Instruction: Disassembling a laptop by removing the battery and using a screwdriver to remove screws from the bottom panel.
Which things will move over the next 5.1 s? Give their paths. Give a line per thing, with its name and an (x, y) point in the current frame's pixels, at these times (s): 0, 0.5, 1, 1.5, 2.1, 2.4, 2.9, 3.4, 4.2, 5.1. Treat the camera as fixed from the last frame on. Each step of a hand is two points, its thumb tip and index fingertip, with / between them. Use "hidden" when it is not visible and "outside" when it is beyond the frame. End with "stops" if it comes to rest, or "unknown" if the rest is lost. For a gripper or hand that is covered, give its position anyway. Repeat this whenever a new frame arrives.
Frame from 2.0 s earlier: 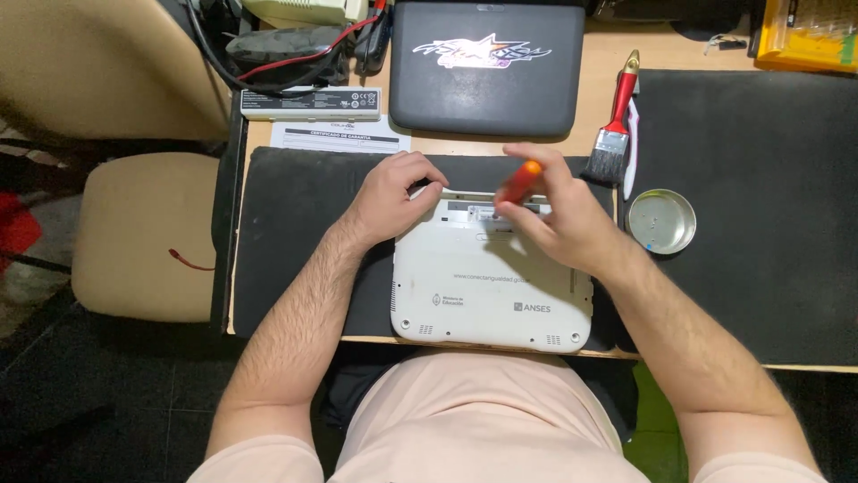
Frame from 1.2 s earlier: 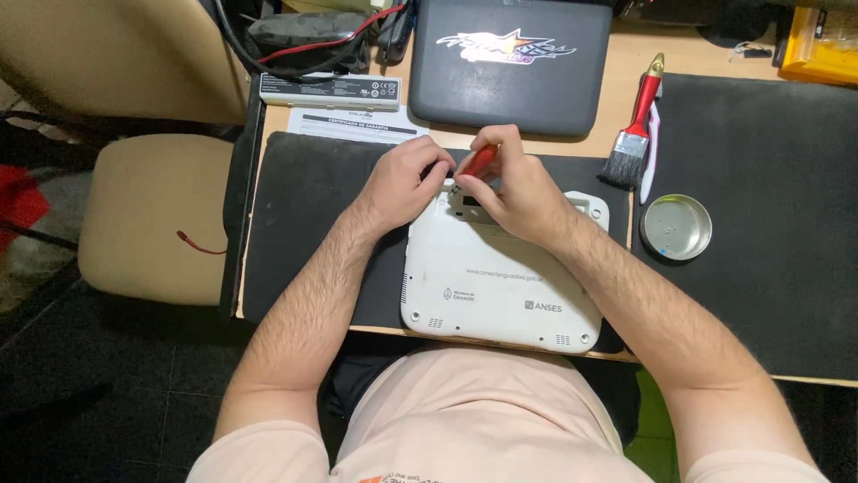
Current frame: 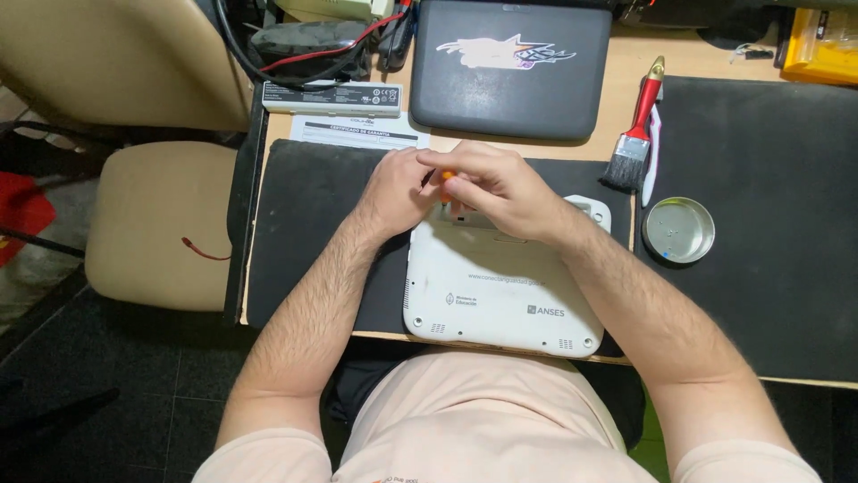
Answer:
right hand: (450, 177)/(420, 159) (453, 176)/(447, 157) (438, 187)/(444, 176) (452, 171)/(437, 183) (438, 197)/(445, 169) (445, 180)/(436, 158) (447, 178)/(441, 163) (457, 174)/(435, 159) (443, 204)/(447, 169) (441, 192)/(443, 175)

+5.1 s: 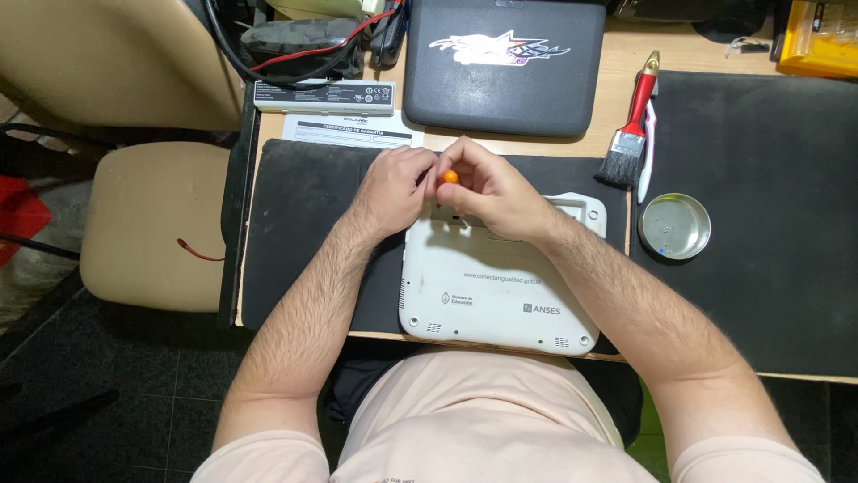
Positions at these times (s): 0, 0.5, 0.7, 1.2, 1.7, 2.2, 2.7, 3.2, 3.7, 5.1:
red and orange screwdriver: (449, 180) (441, 177) (453, 172) (454, 171) (454, 171) (455, 171) (457, 169) (670, 190) (773, 219) (696, 317)
left hand: (440, 169)/(432, 184) (439, 174)/(431, 182) (436, 169)/(434, 179) (439, 168)/(435, 180) (439, 167)/(435, 182) (439, 167)/(434, 183) (439, 165)/(435, 185) (433, 167)/(437, 181) (434, 167)/(437, 181) (431, 252)/(409, 200)
right hand: (435, 191)/(437, 174) (448, 164)/(421, 164) (434, 188)/(436, 166) (439, 178)/(441, 162) (439, 178)/(442, 163) (439, 179)/(442, 165) (448, 171)/(451, 160) (638, 196)/(654, 178) (748, 209)/(759, 213) (691, 318)/(671, 295)

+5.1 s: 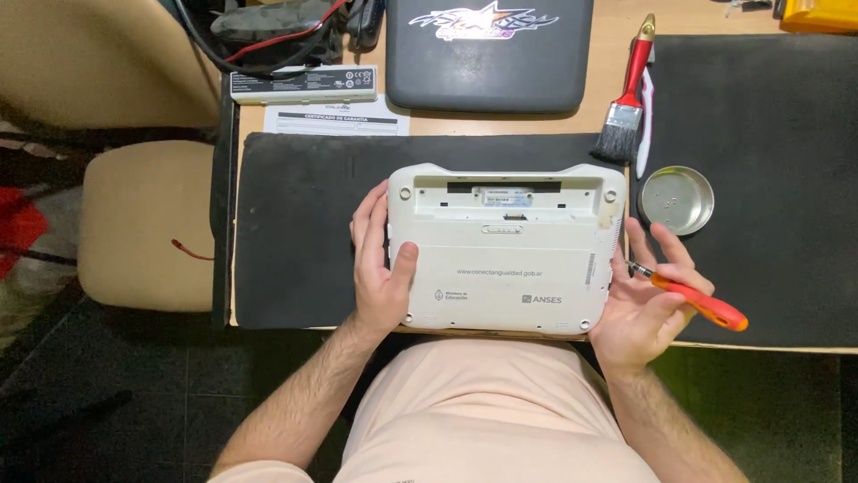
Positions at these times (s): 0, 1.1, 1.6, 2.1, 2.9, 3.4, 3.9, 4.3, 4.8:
white laptop: (504, 251) (498, 233) stops
red and orange screwdriver: (692, 298) (664, 250) (650, 273) (621, 295) (620, 300) (616, 302) (615, 303) (616, 303) (621, 310)
left hand: (416, 244)/(392, 190) (428, 207)/(406, 171) (437, 278)/(413, 209) (439, 263)/(419, 208) (435, 262)/(418, 211) stops
right hand: (686, 300)/(666, 276) (665, 252)/(635, 238) (621, 284)/(718, 248) (600, 291)/(641, 285) (600, 297)/(637, 291) (594, 298)/(630, 295) (607, 313)/(637, 301) (619, 315)/(621, 304) (616, 319)/(631, 305)

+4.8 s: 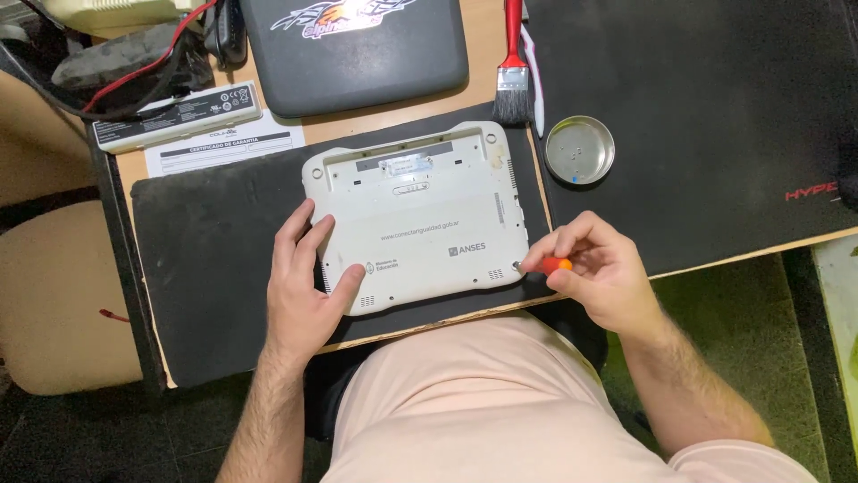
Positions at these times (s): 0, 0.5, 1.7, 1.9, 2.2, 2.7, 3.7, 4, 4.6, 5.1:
red and orange screwdriver: (548, 266) (538, 263) (539, 261) (548, 267) (543, 253) (582, 237) (525, 258) (508, 272) (495, 277) (490, 289)
right hand: (545, 276)/(557, 258) (554, 252)/(527, 263) (557, 252)/(530, 258) (528, 290)/(541, 254) (527, 267)/(532, 222) (572, 240)/(582, 214) (504, 276)/(541, 228) (496, 278)/(522, 254) (483, 281)/(501, 267) (480, 299)/(490, 294)

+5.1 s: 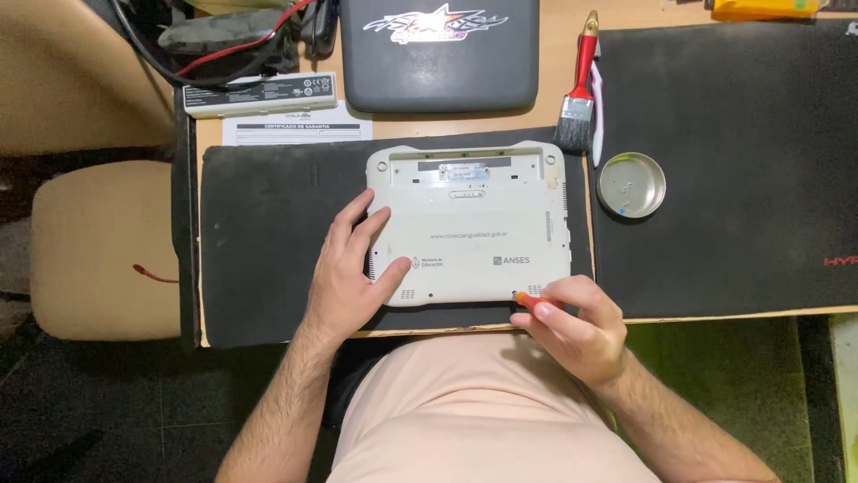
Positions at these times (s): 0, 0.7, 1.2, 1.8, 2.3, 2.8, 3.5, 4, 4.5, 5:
red and orange screwdriver: (531, 302) (533, 306) (541, 299) (531, 292) (539, 299) (536, 297) (529, 290) (568, 268) (692, 205) (722, 194)
right hand: (518, 311)/(533, 307) (553, 298)/(555, 295) (538, 309)/(553, 296) (544, 292)/(509, 280) (528, 318)/(550, 292) (524, 304)/(520, 295) (521, 296)/(517, 265) (553, 277)/(581, 241) (664, 193)/(686, 185) (693, 177)/(697, 182)

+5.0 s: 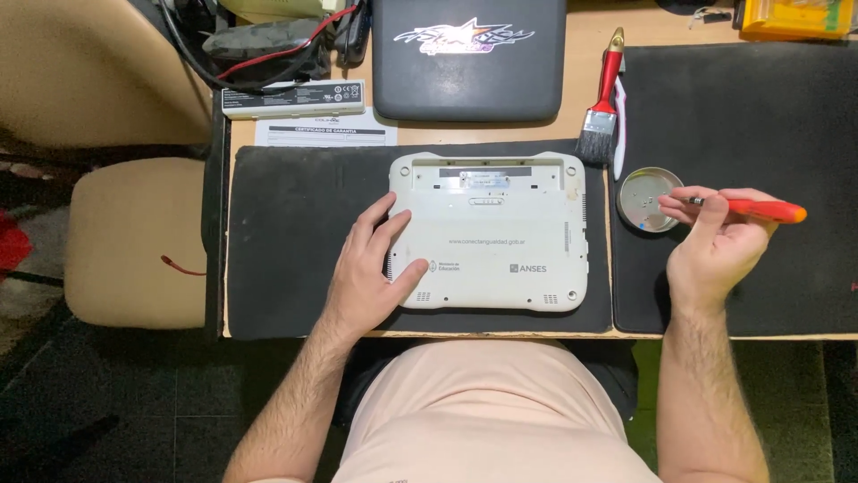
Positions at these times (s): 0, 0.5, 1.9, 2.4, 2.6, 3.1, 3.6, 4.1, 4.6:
red and orange screwdriver: (751, 208) (562, 271) (447, 300) (443, 302) (439, 303) (459, 300) (455, 306) (447, 304) (449, 300)
right hand: (721, 190)/(725, 195) (534, 274)/(530, 260) (448, 301)/(444, 298) (451, 308)/(442, 304) (460, 304)/(439, 309) (456, 313)/(438, 293) (446, 312)/(435, 303) (453, 306)/(421, 298) (454, 298)/(433, 304)

